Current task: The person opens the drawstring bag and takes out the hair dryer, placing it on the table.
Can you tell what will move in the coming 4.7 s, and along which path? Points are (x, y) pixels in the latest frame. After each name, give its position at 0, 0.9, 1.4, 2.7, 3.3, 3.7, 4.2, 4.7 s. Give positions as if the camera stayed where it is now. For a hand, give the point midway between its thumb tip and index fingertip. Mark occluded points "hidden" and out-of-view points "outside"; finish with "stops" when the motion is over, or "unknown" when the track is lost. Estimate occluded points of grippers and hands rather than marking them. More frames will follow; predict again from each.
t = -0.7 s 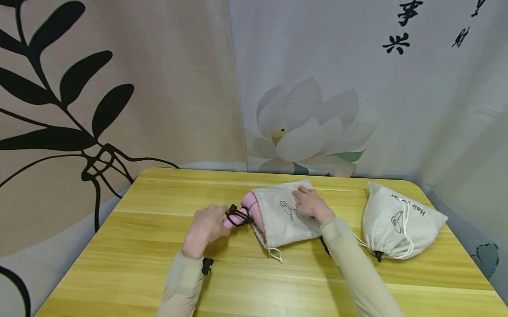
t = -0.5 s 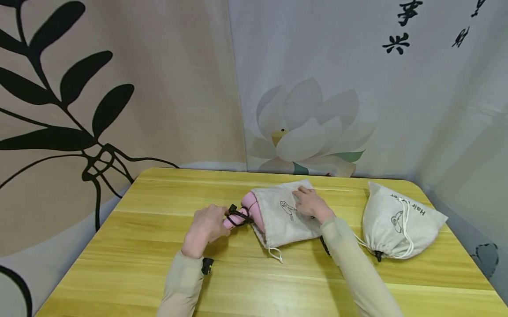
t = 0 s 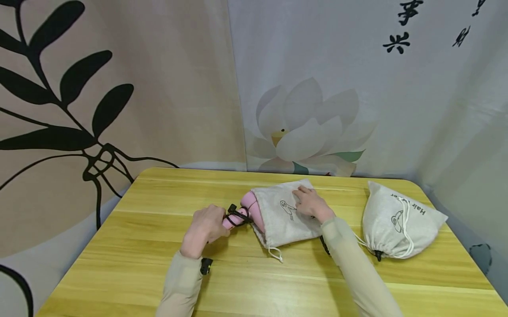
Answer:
pink hair dryer: (245, 212) (242, 208) (242, 208) (236, 200) (224, 192) (215, 188) (208, 187) (204, 187)
left hand: (221, 229) (218, 228) (218, 227) (212, 222) (202, 215) (196, 212) (192, 213) (190, 214)
right hand: (290, 196) (294, 199) (295, 212) stops

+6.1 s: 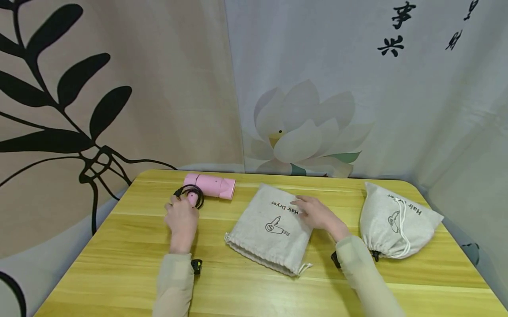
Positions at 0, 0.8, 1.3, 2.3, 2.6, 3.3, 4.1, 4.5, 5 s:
beige drawstring bag: (274, 229) (274, 229) (272, 229) (265, 219) (261, 217) stops
beige drawstring bag: (396, 223) (395, 223) (395, 222) (382, 216) (371, 212) (346, 209) (329, 207) (323, 206) (324, 206)
left hand: (185, 203) (258, 222) (261, 235) (253, 228) stops
right hand: (291, 208) (373, 206) (373, 208) (359, 204) (349, 202) (327, 198) (310, 195) (305, 194) (310, 198)

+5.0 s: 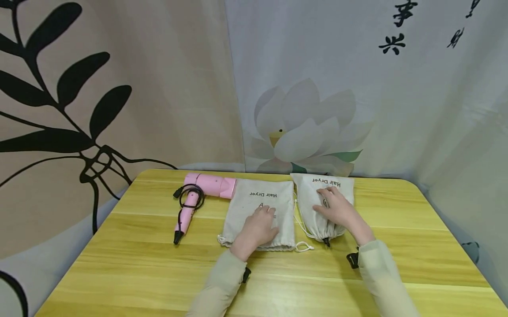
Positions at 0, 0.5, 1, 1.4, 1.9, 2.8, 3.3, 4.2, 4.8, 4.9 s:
left hand: (272, 218) (301, 225) (311, 230) (315, 233) (313, 232) (314, 233) (315, 231) stops
right hand: (310, 197) (321, 214) (322, 231) (323, 235) (323, 235) (328, 235) (329, 232) stops

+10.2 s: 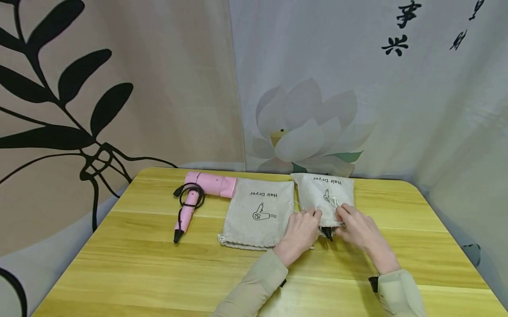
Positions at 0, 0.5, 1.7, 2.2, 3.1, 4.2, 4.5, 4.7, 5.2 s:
left hand: (312, 221) (313, 220) (311, 219) (310, 218) (303, 218) (301, 217) (307, 212) stops
right hand: (335, 226) (331, 227) (335, 224) (338, 224) (353, 224) (356, 227) (337, 229) (329, 235) (322, 228)

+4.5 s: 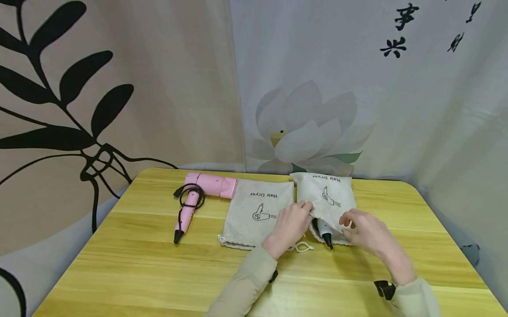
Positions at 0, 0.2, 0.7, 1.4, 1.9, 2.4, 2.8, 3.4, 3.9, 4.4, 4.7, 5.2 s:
beige drawstring bag: (325, 203) (326, 202) (326, 202) (326, 202) (326, 203) (328, 205) (332, 208) stops
pale blue hair dryer: (324, 228) (324, 228) (323, 225) (323, 225) (326, 225) (334, 229) (347, 233) (352, 234) (351, 232) (352, 233) stops
left hand: (306, 213) (308, 211) (307, 211) (306, 215) (307, 216) (309, 219) (321, 227) (306, 200) (303, 191) (301, 196) stops
right hand: (337, 229) (329, 235) (322, 228) (320, 230) (324, 230) (330, 234) (345, 239) stops

